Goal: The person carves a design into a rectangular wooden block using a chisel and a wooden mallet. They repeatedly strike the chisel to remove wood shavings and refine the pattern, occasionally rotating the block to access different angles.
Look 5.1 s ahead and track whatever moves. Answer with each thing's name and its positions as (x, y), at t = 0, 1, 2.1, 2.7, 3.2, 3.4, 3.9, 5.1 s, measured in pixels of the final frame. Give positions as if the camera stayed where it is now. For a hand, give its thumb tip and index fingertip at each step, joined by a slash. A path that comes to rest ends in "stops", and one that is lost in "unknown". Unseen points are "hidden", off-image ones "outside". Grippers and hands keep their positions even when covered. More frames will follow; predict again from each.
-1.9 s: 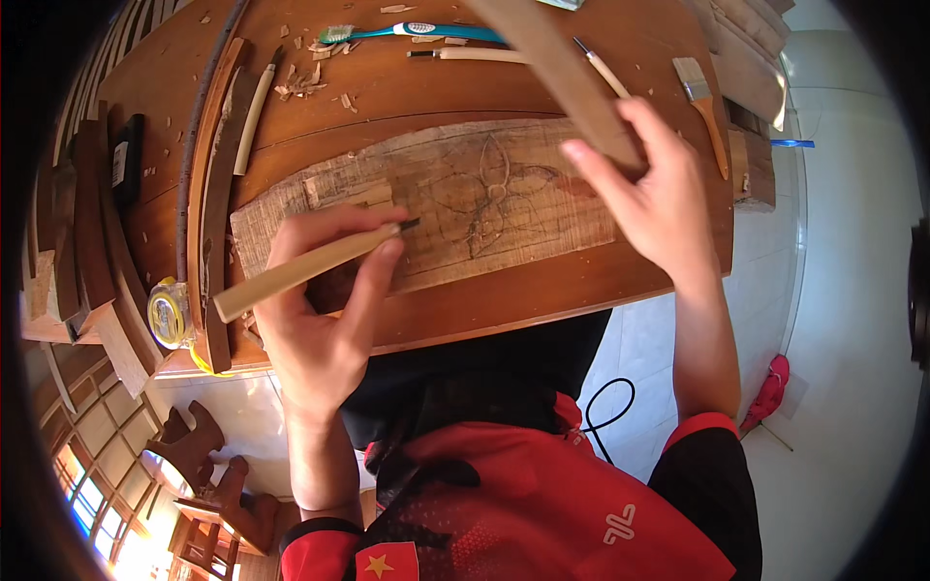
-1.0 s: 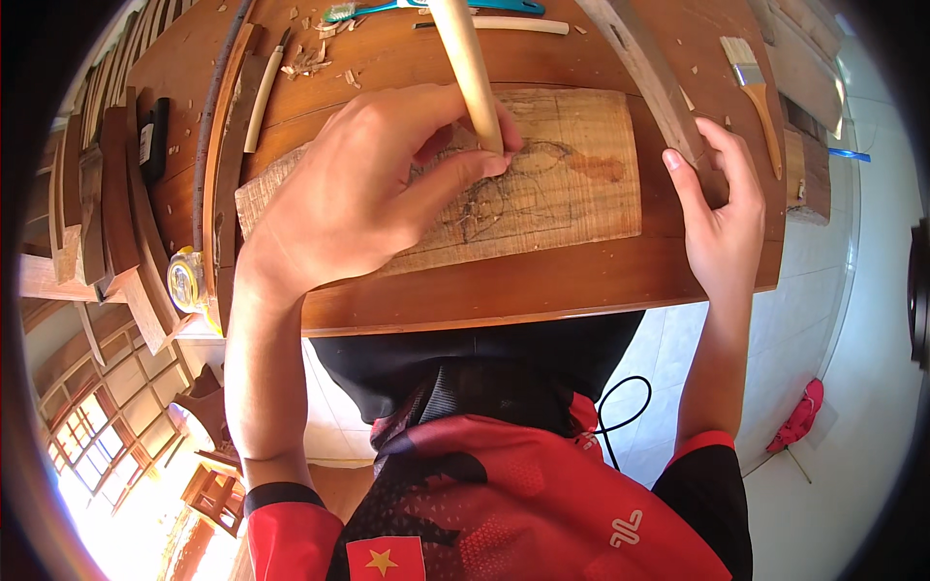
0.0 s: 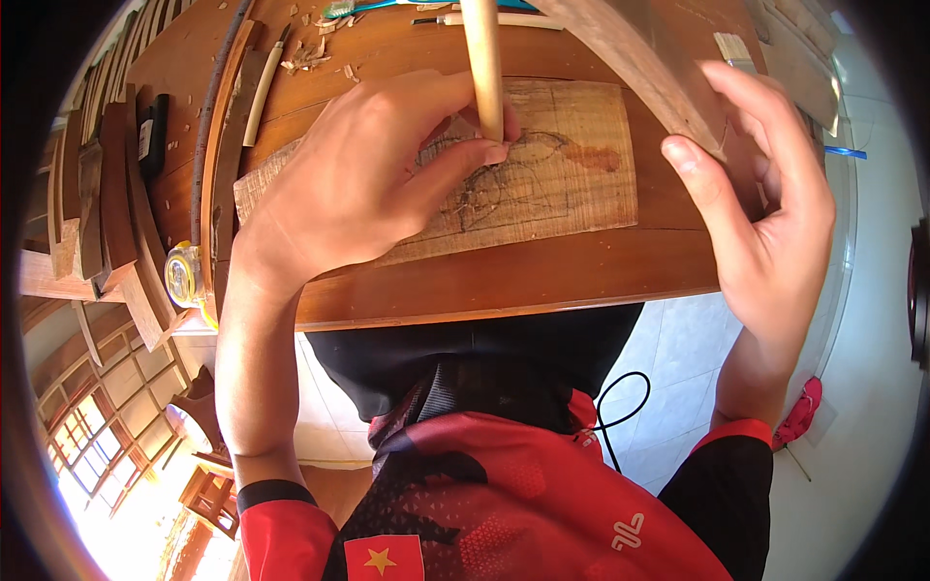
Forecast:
wood-handled carving chisel: (485, 65) (489, 66) (487, 66) (444, 65) (306, 128) (283, 152) (305, 152) (315, 148)
long wooden mallet stick: (657, 70) (633, 46) (640, 55) (699, 38) (638, 126) (660, 169) stops
left hand: (471, 145)/(482, 129) (481, 138)/(489, 100) (479, 135)/(479, 104) (463, 127)/(475, 98) (357, 178)/(352, 140) (335, 185)/(328, 152) (360, 195)/(350, 171) (361, 179)/(351, 173)
right hand: (689, 143)/(703, 68) (654, 96)/(666, 34) (662, 91)/(664, 24) (679, 50)/(681, 18) (652, 190)/(672, 167) (633, 179)/(653, 134) (519, 214)/(509, 188) (496, 243)/(512, 239)

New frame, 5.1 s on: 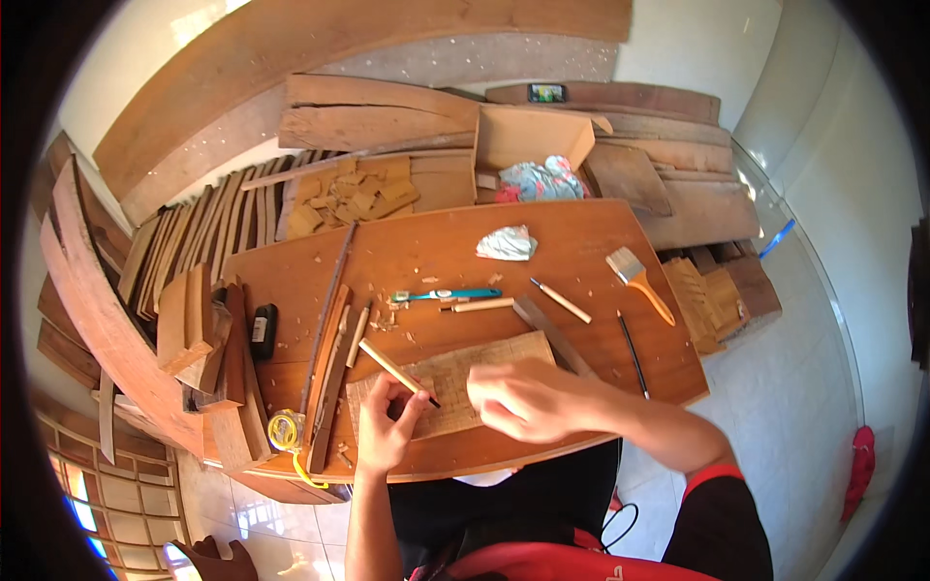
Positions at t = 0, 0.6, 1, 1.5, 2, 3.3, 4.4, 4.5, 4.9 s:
wood-handled carving chisel: (398, 373) (402, 374) (405, 372) (406, 376) (404, 374) (486, 311) (494, 314) stops
long wooden mallet stick: (570, 359) (570, 359) (570, 359) (570, 359) (570, 359) (563, 341) (578, 279) (583, 275) (589, 278)
left hand: (422, 391)/(416, 389) (426, 390)/(416, 387) (431, 394)/(421, 389) (430, 398)/(421, 392) (430, 395)/(422, 391) (483, 338)/(478, 345) (488, 332)/(486, 337) stops
right hand: (488, 410)/(495, 409) (697, 540)/(682, 530) (664, 524)/(637, 522) (655, 530)/(629, 546) (568, 455)/(580, 432) (573, 365)/(561, 356) (555, 275)/(552, 266) (558, 269)/(557, 262) (563, 272)/(562, 268)

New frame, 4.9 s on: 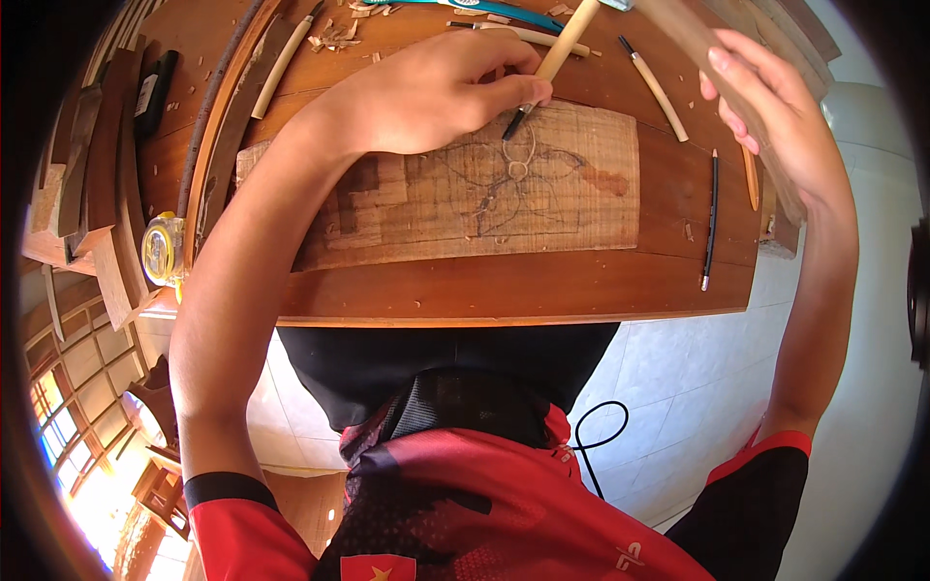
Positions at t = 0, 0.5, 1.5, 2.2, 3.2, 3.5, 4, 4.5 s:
wood-handled carving chisel: (555, 58) (535, 56) (497, 53) (504, 56) (512, 66) (509, 52) (464, 58) (467, 58)
long wooden mallet stick: (734, 90) (736, 82) (736, 57) (739, 38) (733, 40) (766, 51) (716, 110) (708, 109)
left hand: (537, 88)/(522, 95) (531, 84)/(512, 87) (499, 87)/(483, 83) (504, 86)/(480, 80) (501, 100)/(477, 85) (506, 88)/(494, 92) (471, 105)/(470, 100) (479, 104)/(476, 97)
right hand: (713, 55)/(692, 50) (710, 49)/(688, 48) outside/(654, 9) outside/(662, 15) outside/(656, 3) outside (721, 113)/(703, 119) (720, 116)/(698, 112)

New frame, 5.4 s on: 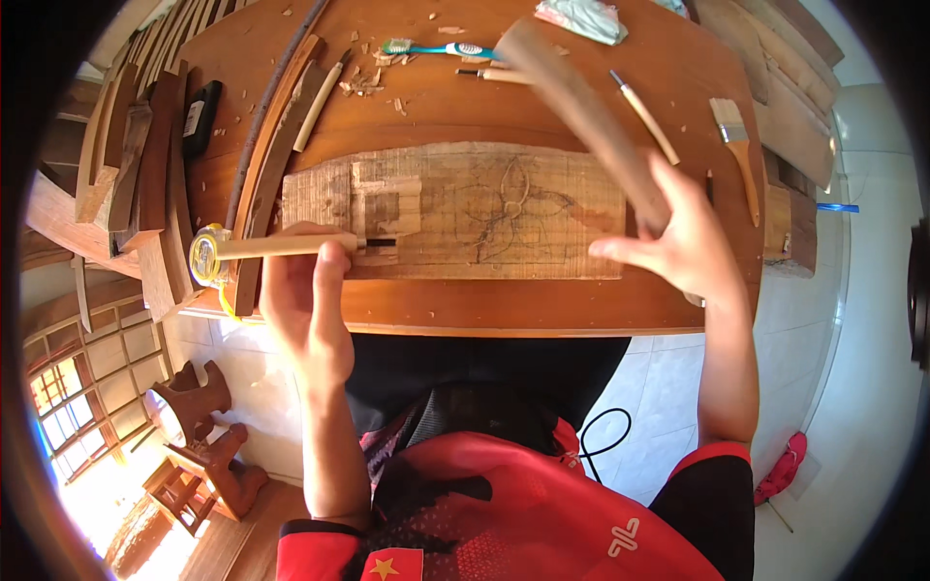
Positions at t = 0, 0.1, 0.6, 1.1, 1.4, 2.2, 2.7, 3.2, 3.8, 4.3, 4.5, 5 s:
wood-handled carving chisel: (302, 245) (334, 229) (336, 96) (253, 236) (258, 264) (354, 361) (270, 356) (243, 384) (398, 135) stops
long wooden mallet stick: (610, 145) (611, 178) (638, 180) (680, 127) (589, 128) (608, 162) (609, 166) (605, 181) (617, 215) (629, 212) stops
rectangular wooden block with flower design: (453, 212) (465, 210) (462, 216) (445, 189) (433, 197) (460, 226) stops
left hand: (330, 243)/(328, 227) (357, 230)/(355, 213) (357, 107)/(364, 98) (254, 236)/(268, 222) (267, 264)/(275, 251) (356, 382)/(372, 361) (276, 356)/(286, 340) (246, 382)/(256, 373) (436, 163)/(416, 150) (421, 158)/(402, 146) (422, 156)/(404, 136) (426, 155)/(408, 135)
right hand: (595, 251)/(618, 161) (599, 270)/(625, 173) (637, 224)/(618, 225) (693, 166)/(609, 165) (628, 201)/(573, 223) (620, 200)/(642, 188) (623, 209)/(643, 198) (622, 217)/(644, 202) (617, 235)/(616, 244) (632, 227)/(610, 230) stops

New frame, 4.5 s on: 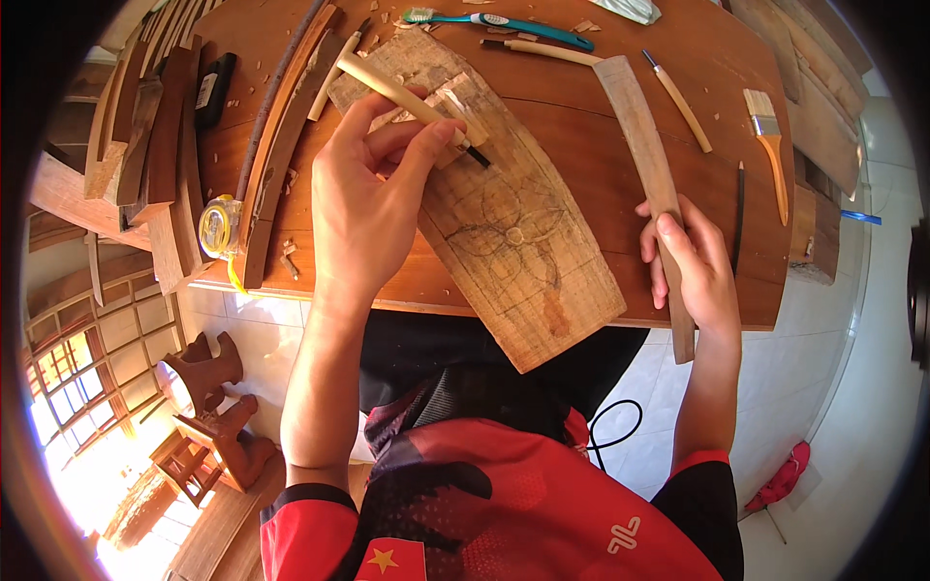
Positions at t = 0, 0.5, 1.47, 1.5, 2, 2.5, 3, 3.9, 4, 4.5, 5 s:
wood-handled carving chisel: (414, 106) (418, 107) (417, 104) (416, 105) (438, 91) (451, 84) (452, 88) (451, 90) (451, 91) (447, 99) (444, 98)
long wooden mallet stick: (661, 196) (658, 197) (686, 146) (687, 144) (705, 107) hidden hidden hidden hidden hidden hidden
left hand: (446, 124)/(428, 105) (450, 124)/(432, 103) (442, 124)/(429, 95) (442, 124)/(428, 95) (456, 117)/(444, 89) (459, 109)/(449, 78) (462, 111)/(448, 77) (460, 107)/(451, 77) (460, 108)/(450, 77) (461, 115)/(450, 89) (450, 119)/(438, 103)

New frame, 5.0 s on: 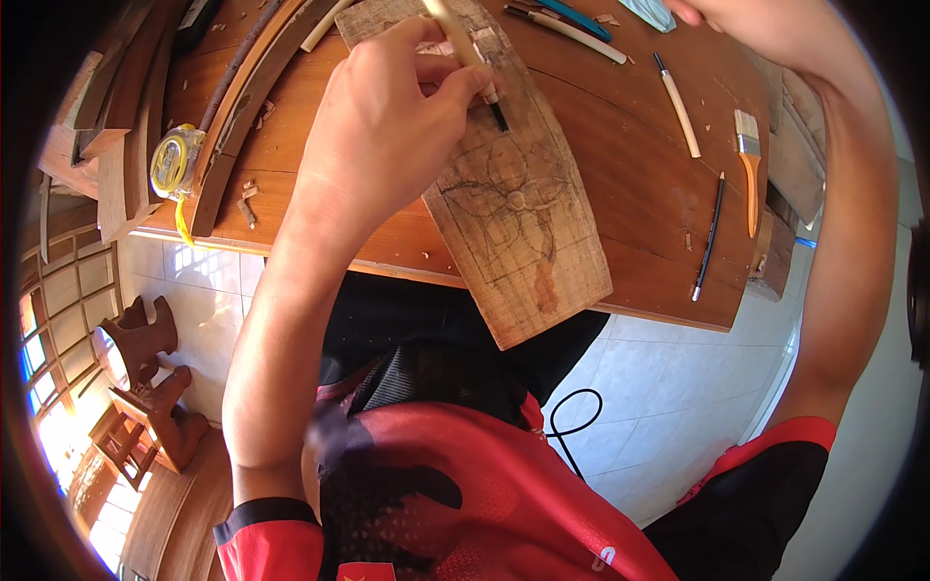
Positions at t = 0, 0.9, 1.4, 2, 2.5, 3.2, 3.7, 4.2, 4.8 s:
wood-handled carving chisel: (465, 48) (455, 59) (446, 56) (446, 64) (437, 71) (429, 84) (438, 81) (444, 76) (447, 74)
long wooden mallet stick: hidden hidden hidden outside outside outside outside outside (298, 16)
left hand: (469, 70)/(453, 53) (462, 80)/(448, 64) (467, 82)/(443, 67) (470, 87)/(441, 75) (470, 94)/(437, 83) (466, 105)/(431, 96) (469, 101)/(435, 101) (475, 99)/(446, 99) (466, 90)/(416, 103)

